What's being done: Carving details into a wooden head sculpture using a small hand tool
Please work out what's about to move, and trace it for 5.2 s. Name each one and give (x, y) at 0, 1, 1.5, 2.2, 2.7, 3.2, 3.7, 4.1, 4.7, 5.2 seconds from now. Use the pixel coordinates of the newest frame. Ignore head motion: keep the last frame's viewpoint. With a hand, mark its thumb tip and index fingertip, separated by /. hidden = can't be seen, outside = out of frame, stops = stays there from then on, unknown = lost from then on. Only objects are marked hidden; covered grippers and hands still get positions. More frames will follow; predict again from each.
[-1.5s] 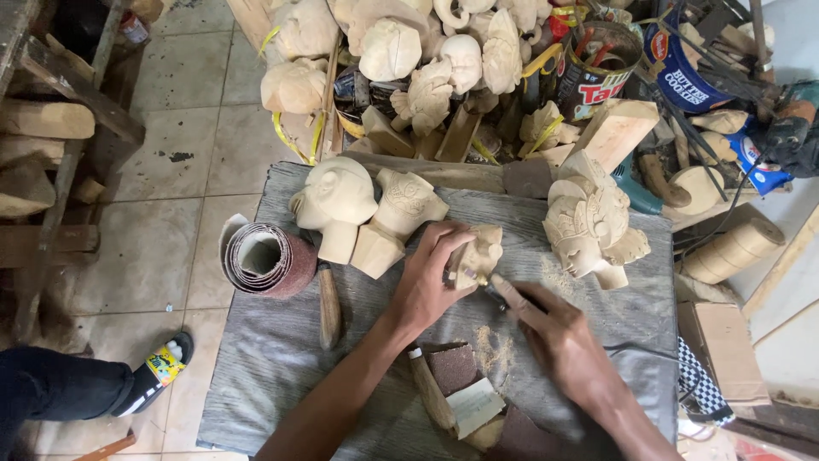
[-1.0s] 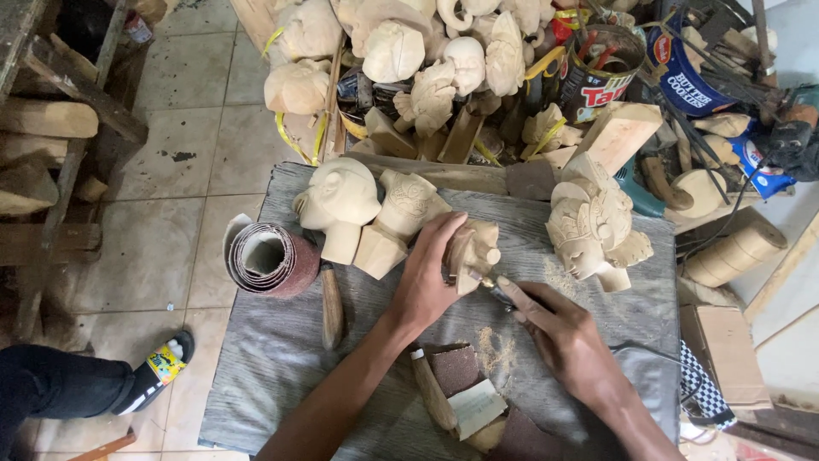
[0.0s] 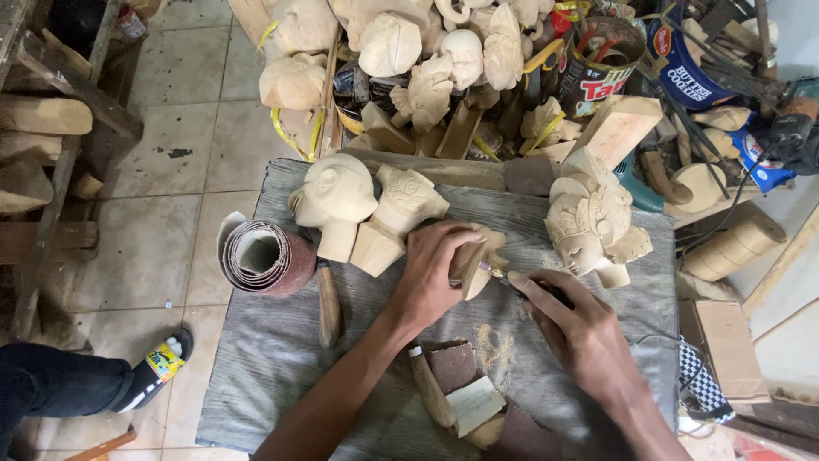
slim dark-handled carving tool: (523, 291) (508, 293) (505, 295) (511, 304) (518, 307) (518, 298) (514, 295) stops
left hand: (482, 271)/(474, 235) (476, 267)/(471, 232) (473, 263)/(463, 233) (473, 273)/(467, 221) (488, 300)/(460, 217) (486, 280)/(458, 217) (484, 286)/(457, 216) (483, 278)/(459, 213) stops
right hand: (533, 306)/(519, 274) (520, 317)/(498, 283) (524, 315)/(500, 279) (514, 321)/(501, 283) (527, 325)/(510, 289) (521, 316)/(508, 274) (523, 319)/(510, 292) (525, 316)/(510, 287) (526, 316)/(511, 281) (532, 313)/(516, 282)

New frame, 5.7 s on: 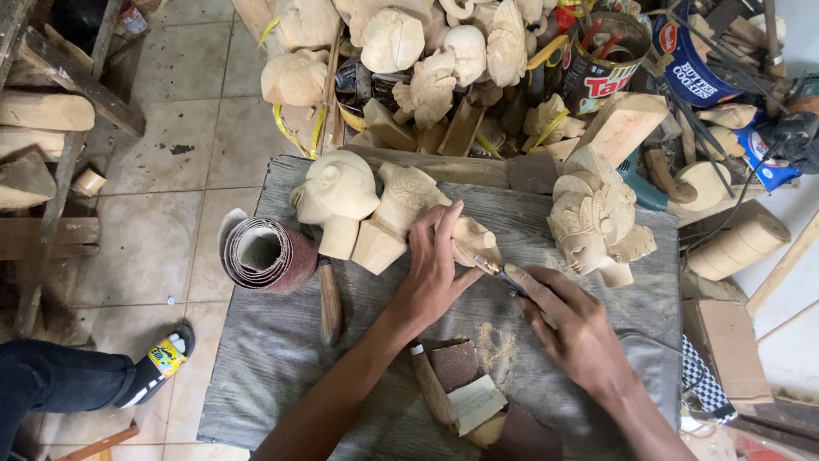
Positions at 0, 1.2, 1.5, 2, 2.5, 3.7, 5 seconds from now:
slim dark-handled carving tool: (517, 286) (502, 277) stops
right hand: (525, 306)/(517, 271) (513, 307)/(494, 269) (515, 306)/(498, 272) (514, 309)/(499, 280) (515, 310)/(502, 281) (539, 306)/(510, 291) (523, 310)/(503, 289)

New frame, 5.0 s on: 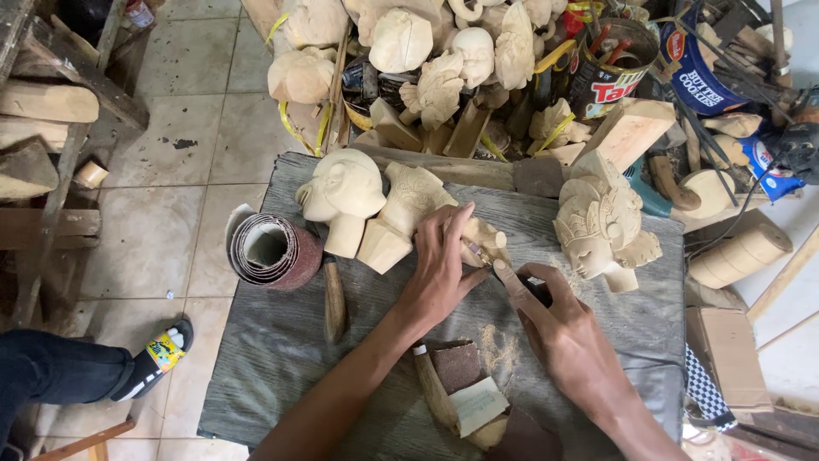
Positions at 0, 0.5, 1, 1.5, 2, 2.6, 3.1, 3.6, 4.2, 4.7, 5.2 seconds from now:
right hand: (529, 312)/(510, 291) (533, 308)/(510, 283) (529, 312)/(509, 285) (531, 314)/(509, 288) (535, 316)/(506, 282) (533, 313)/(511, 279) (526, 316)/(502, 282) (539, 315)/(506, 284) (553, 317)/(509, 277) (530, 314)/(506, 283) (530, 315)/(506, 288)

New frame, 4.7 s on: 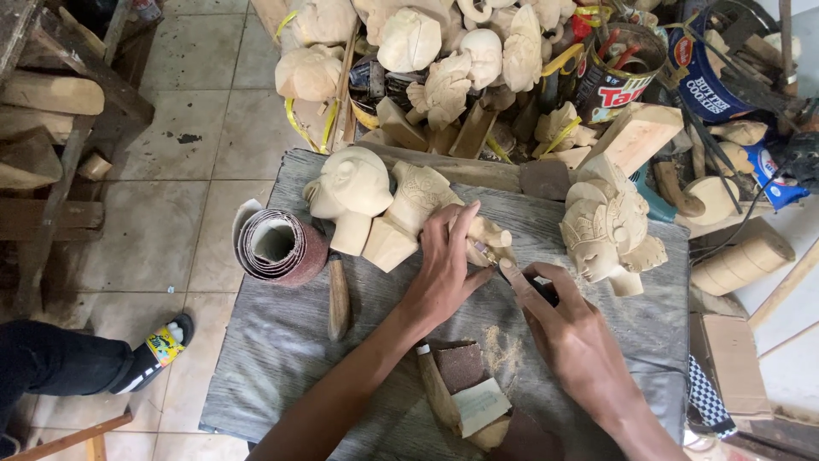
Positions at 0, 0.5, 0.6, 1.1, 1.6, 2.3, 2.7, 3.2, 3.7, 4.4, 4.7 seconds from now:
right hand: (535, 316)/(512, 284) (535, 317)/(512, 289) (539, 315)/(514, 288) (539, 316)/(532, 290) (533, 315)/(514, 290) (531, 314)/(510, 283) (533, 315)/(517, 284) (536, 320)/(526, 292) (536, 315)/(516, 281) (534, 317)/(522, 286) (540, 313)/(521, 279)

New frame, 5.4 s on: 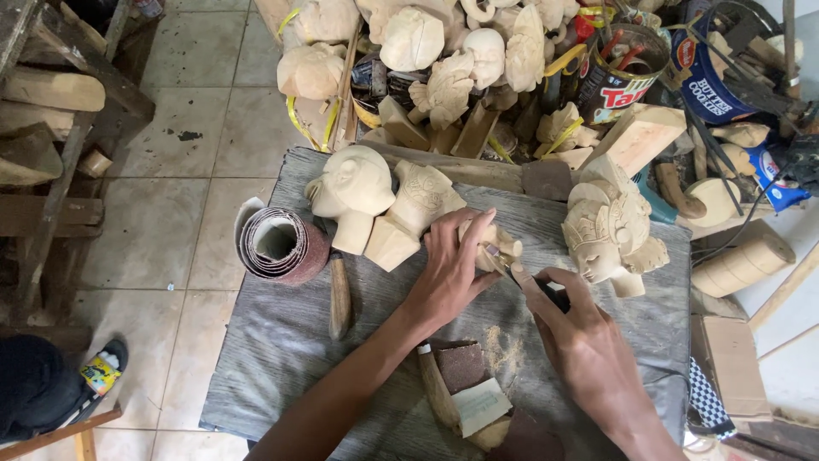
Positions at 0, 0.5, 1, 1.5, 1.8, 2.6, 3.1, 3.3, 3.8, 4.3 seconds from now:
right hand: (543, 317)/(521, 285) (546, 317)/(519, 283) (536, 313)/(519, 283) (539, 313)/(520, 280) (530, 311)/(516, 287) (528, 306)/(518, 289) (536, 303)/(519, 273) (534, 304)/(521, 279) (532, 306)/(521, 290) (561, 311)/(515, 278)

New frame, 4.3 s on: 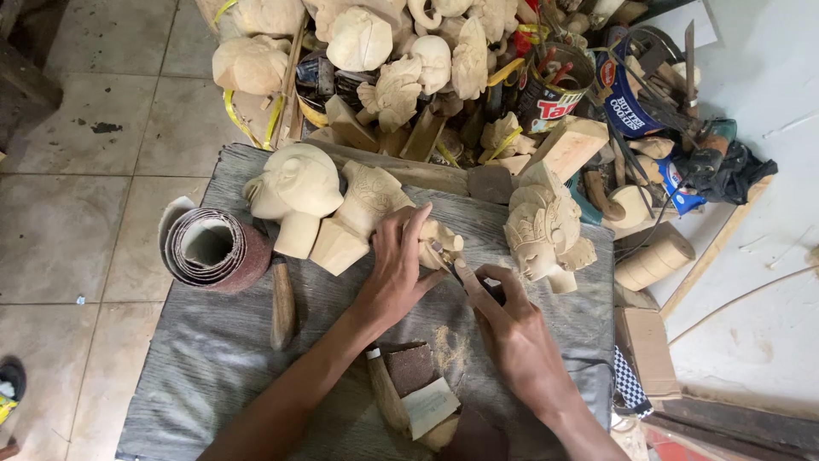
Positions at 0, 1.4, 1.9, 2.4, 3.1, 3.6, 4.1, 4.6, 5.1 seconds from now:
right hand: (504, 309)/(461, 279) (487, 312)/(462, 285) (482, 310)/(461, 284) (484, 315)/(464, 283) (491, 320)/(467, 288) (483, 314)/(468, 284) stops

